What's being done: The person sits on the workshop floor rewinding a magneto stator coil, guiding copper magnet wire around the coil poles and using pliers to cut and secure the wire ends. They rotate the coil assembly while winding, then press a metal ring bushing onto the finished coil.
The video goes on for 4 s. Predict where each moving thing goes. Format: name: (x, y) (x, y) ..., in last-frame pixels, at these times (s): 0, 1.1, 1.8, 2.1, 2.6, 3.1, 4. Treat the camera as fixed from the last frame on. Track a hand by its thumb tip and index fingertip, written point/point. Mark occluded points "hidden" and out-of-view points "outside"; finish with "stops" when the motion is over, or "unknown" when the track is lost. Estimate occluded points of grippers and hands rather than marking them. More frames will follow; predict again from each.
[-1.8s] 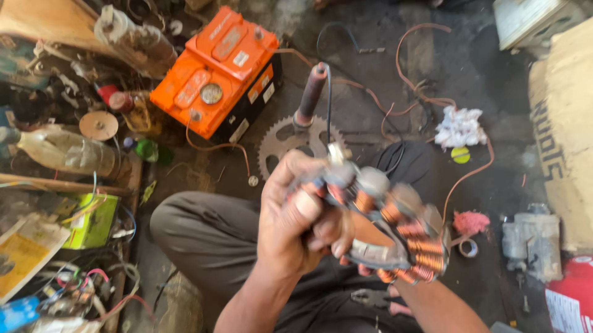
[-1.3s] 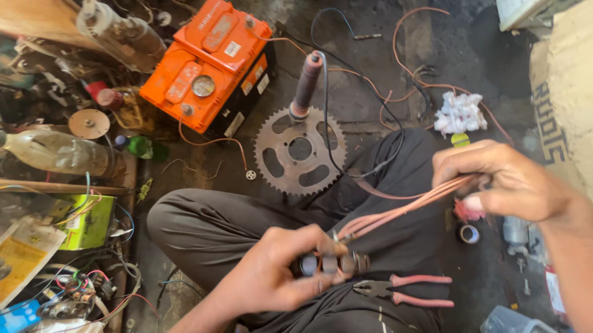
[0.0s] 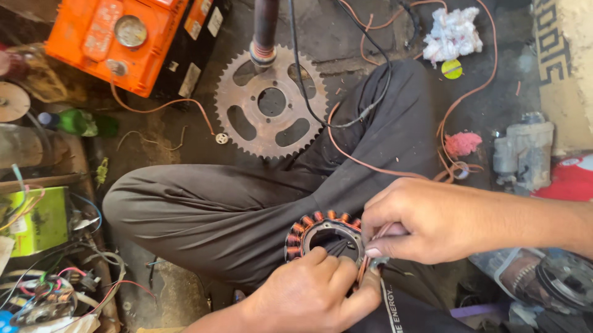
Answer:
copper-wound stator coil: (326, 245) (342, 230) (357, 220) (356, 227) (353, 228) (353, 228) (381, 280)
bunch of pinkish-orange lead wires: (408, 199) (422, 185) (406, 146) (404, 138) (399, 144) (398, 142) (381, 177)
left hand: (350, 291)/(361, 271) (371, 233)/(369, 197) (370, 209)/(366, 195) (369, 214)/(362, 198) (364, 214)/(361, 200) (361, 217)/(357, 205) (378, 306)/(339, 302)
right hand: (377, 256)/(375, 247) (389, 232)/(382, 212) (391, 209)/(379, 195) (380, 201)/(371, 187) (382, 209)/(369, 196) (368, 205)/(366, 195) (454, 246)/(442, 216)

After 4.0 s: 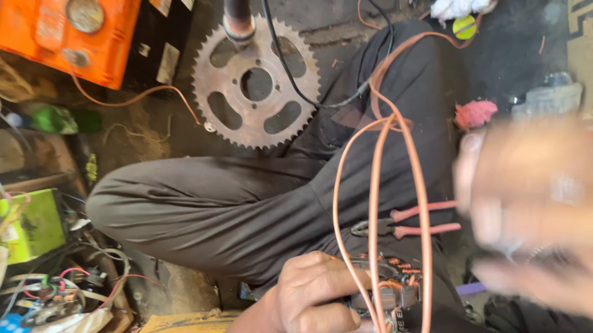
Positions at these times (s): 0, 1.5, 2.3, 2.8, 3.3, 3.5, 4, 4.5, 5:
copper-wound stator coil: (382, 289) (415, 331) (396, 296) (346, 236) (342, 224) (343, 225) (343, 224) (334, 219) (335, 219)
pink-handled pliers: (400, 224) (400, 224) (400, 224) (402, 224) (430, 221) (448, 223) (413, 217) (403, 229) (396, 221)
bunch of pinkish-orange lead wires: (380, 171) (408, 223) (342, 200) (301, 134) (322, 135) (325, 134) (334, 136) (328, 134) (319, 134)
left hand: (378, 319)/(336, 315) outside/(414, 307) (393, 316)/(381, 288) (342, 231)/(334, 217) (345, 206)/(342, 193) (346, 207)/(342, 193) (345, 203)/(343, 191) (334, 194)/(329, 185) (332, 197)/(324, 188)
right hand: (465, 256)/(452, 224) outside/(413, 283) (443, 301)/(446, 277) (437, 244)/(422, 212) (481, 254)/(437, 225) (489, 256)/(445, 221) (455, 250)/(420, 219) (442, 267)/(417, 233) (429, 259)/(402, 223)

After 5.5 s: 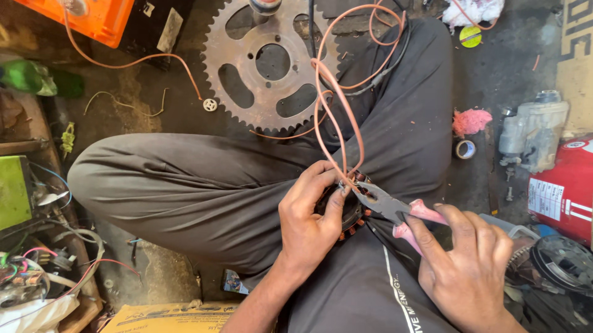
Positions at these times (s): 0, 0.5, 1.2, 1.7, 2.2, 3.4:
copper-wound stator coil: (347, 205) (350, 204) (358, 197) (359, 160) (354, 161) (365, 169)
pink-handled pliers: (402, 216) (410, 214) (416, 207) (418, 207) (402, 210) (415, 201)
bunch of pinkish-orange lead wires: (335, 116) (338, 112) (359, 94) (370, 99) (342, 108) (339, 123)
left hand: (341, 189)/(338, 175) (345, 189)/(343, 175) (359, 178)/(356, 163) (362, 178)/(369, 165) (358, 173)/(355, 167) (366, 183)/(372, 174)
right hand: (426, 246)/(409, 218) (441, 251)/(426, 217) (444, 248)/(429, 209) (445, 255)/(428, 212) (423, 246)/(408, 212) (439, 229)/(428, 202)

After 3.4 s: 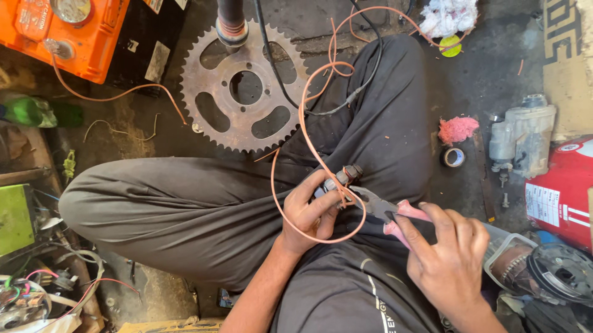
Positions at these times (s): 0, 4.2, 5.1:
pink-handled pliers: (393, 215) (378, 210) (370, 218)
bunch of pinkish-orange lead wires: (308, 143) (319, 130) (300, 130)
left hand: (338, 200)/(341, 191) (329, 187)/(326, 178) (322, 171)/(321, 164)
right hand: (416, 243)/(401, 216) (397, 225)/(375, 186) (398, 258)/(376, 210)

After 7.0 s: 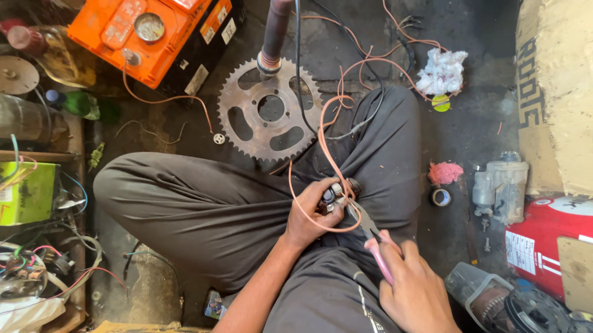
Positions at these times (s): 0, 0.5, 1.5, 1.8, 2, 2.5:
copper-wound stator coil: (337, 194) (328, 187) (325, 178) (327, 180) (327, 178) (320, 186)
pink-handled pliers: (375, 239) (381, 249) (364, 256) stops
bunch of pinkish-orange lead wires: (324, 146) (317, 147) (330, 139) (326, 139) (327, 137) (312, 122)
left hand: (341, 205)/(336, 180) (335, 194)/(331, 176) (340, 188)/(329, 172) (342, 187)/(327, 171) (340, 182)/(329, 171) (329, 180)/(325, 158)
right hand: (392, 281)/(375, 235) (401, 289)/(380, 239) (344, 190)/(341, 181) (341, 179)/(343, 174) (342, 175)/(345, 171) (314, 158)/(319, 154)

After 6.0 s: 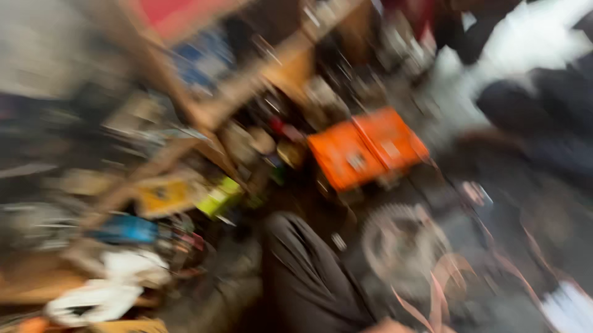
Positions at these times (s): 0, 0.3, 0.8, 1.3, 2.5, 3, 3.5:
bunch of pinkish-orange lead wires: (440, 282) (441, 290) (436, 300) (440, 305) (422, 300) (411, 307) (409, 312)
right hand: (423, 317)/(420, 305) outside outside outside outside outside outside

